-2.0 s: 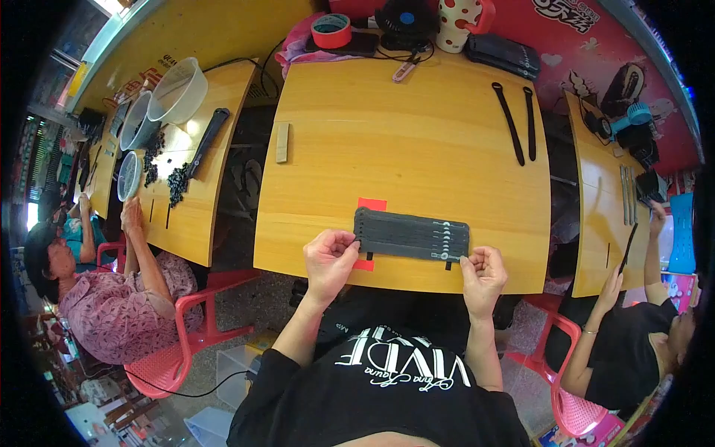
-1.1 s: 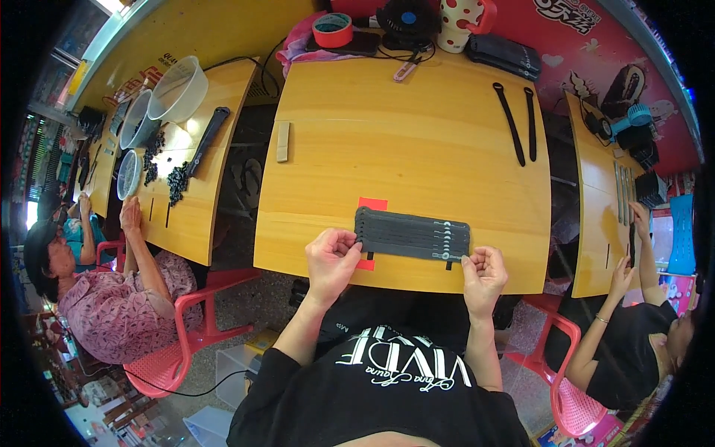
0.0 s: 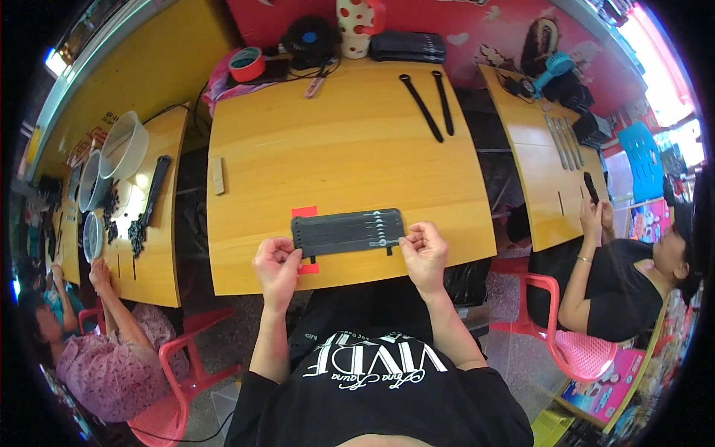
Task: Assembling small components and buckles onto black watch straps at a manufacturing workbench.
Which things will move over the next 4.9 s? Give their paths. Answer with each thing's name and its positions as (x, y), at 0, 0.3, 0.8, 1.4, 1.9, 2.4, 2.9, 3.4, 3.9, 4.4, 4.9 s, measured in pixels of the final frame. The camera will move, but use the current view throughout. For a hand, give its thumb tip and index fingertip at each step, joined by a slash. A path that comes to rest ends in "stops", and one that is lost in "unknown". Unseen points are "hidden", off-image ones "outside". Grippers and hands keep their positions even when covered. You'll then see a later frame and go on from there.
black strap with white logo: (422, 107) (422, 107) (422, 107) (422, 107) (422, 107) (425, 106) (425, 126) (400, 311) (379, 269) (372, 268) (353, 250)
left hand: (298, 252)/(290, 246) (298, 249)/(291, 244) (312, 248)/(309, 241) (333, 257)/(328, 247) (368, 272)/(339, 221) (323, 249)/(286, 217) (309, 243)/(283, 220) (377, 329)/(379, 305) (338, 280)/(334, 283) (322, 282)/(322, 278) (299, 263)/(300, 257)
right hand: (402, 239)/(411, 230) (406, 236)/(415, 222) (416, 233)/(423, 217) (414, 221)/(422, 199) (391, 206)/(391, 185) (429, 156)/(435, 145) (440, 164)/(434, 157) (435, 301)/(429, 299) (423, 258)/(423, 254) (422, 260)/(425, 255) (408, 247)/(410, 241)

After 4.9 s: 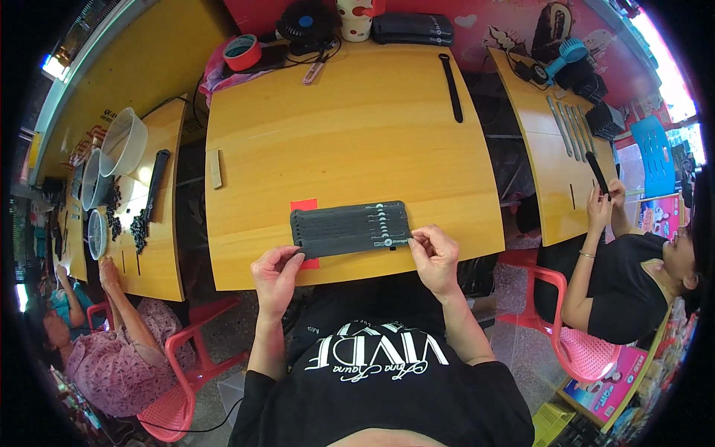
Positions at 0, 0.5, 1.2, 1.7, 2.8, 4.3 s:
left hand: (300, 257)/(300, 251) (301, 255)/(300, 249) (300, 253)/(300, 249) (305, 253)/(303, 249) (302, 252)/(294, 245) (291, 244)/(289, 242)

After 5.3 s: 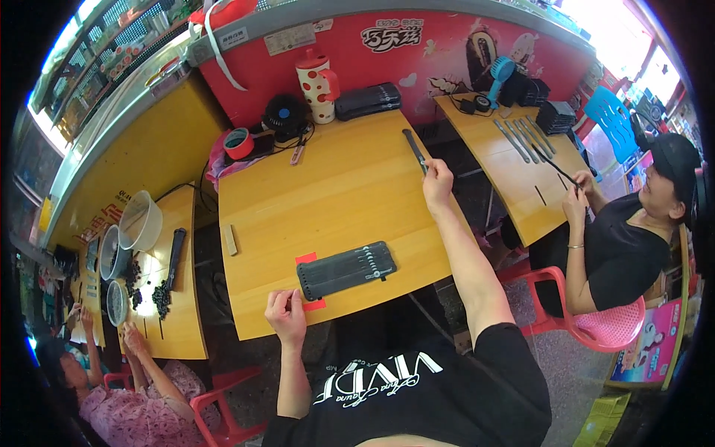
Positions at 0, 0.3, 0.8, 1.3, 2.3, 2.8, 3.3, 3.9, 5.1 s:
black strap with white logo: (416, 152) (396, 272) (390, 315) (362, 305) (348, 285) stops
left hand: (296, 292)/(295, 294) (351, 319)/(330, 296) (352, 333)/(351, 332) (332, 323)/(331, 324) (311, 302)/(305, 295) (311, 301)/(308, 298) (313, 303)/(307, 299) (311, 303)/(302, 295) (310, 304)/(302, 296)
right hand: (430, 167)/(425, 164) (421, 285)/(412, 284) (429, 299)/(423, 299) (409, 302)/(403, 293) (396, 269)/(395, 267) (396, 269)/(398, 268) unknown

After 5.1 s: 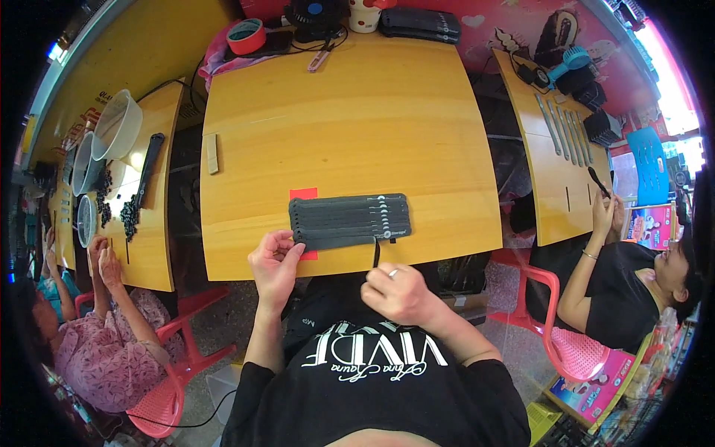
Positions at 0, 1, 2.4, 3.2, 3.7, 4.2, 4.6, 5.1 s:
black strap with white logo: (360, 238) (314, 255) (353, 240) (354, 242) (470, 268) (382, 277) (361, 249) (355, 244)
left hand: (300, 244)/(293, 234) (303, 243)/(296, 230) (294, 245)/(291, 244) (339, 280)/(339, 278) (479, 322)/(484, 319) (323, 271)/(322, 267) (302, 252)/(301, 246) (297, 251)/(295, 247)
right hand: (375, 299)/(375, 292) (274, 316)/(279, 313) (411, 236)/(419, 240) (412, 241)/(418, 245) (501, 256)/(499, 248) (437, 285)/(434, 282) (420, 246)/(421, 245) (414, 238)/(416, 236)

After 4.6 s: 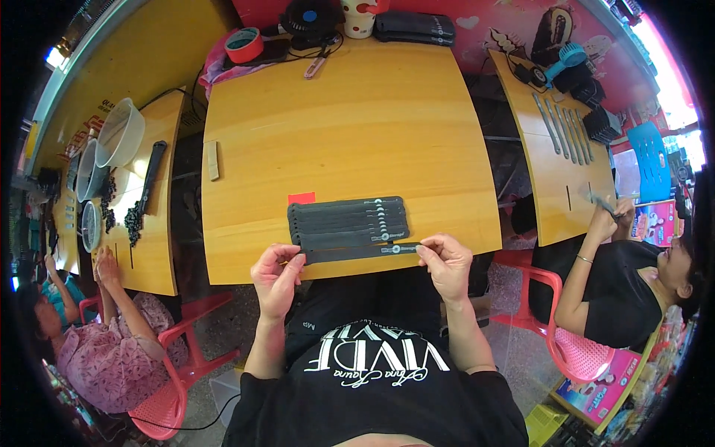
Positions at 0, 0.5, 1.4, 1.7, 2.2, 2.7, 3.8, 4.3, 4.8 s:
right hand: (419, 249)/(420, 248) (412, 241)/(414, 239) (411, 239)/(412, 239) stops

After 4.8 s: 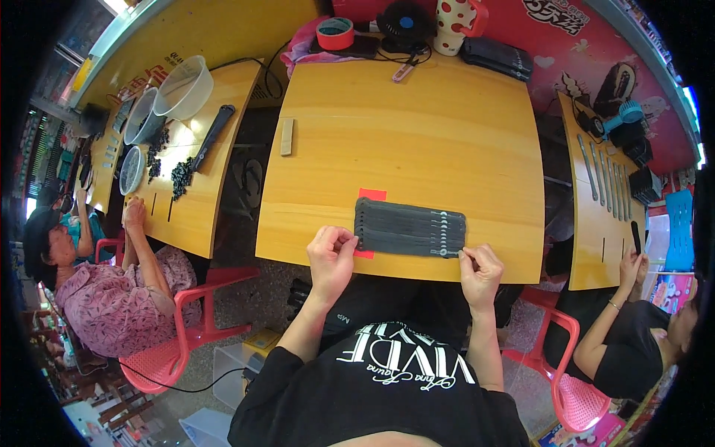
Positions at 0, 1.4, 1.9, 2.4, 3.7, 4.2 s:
stack of black straps: (410, 227) (410, 227) (410, 227) (410, 227) (403, 230) (334, 302)
left hand: (355, 239)/(353, 239) (396, 276)/(393, 242) (421, 257)/(421, 208) (411, 252)/(417, 204) (346, 223)/(339, 208) (326, 244)/(325, 203)
right hand: (464, 252)/(466, 253) (459, 275)/(478, 253) (491, 220)/(487, 203) (482, 217)/(482, 204) (455, 212)/(460, 204) (334, 352)/(324, 357)

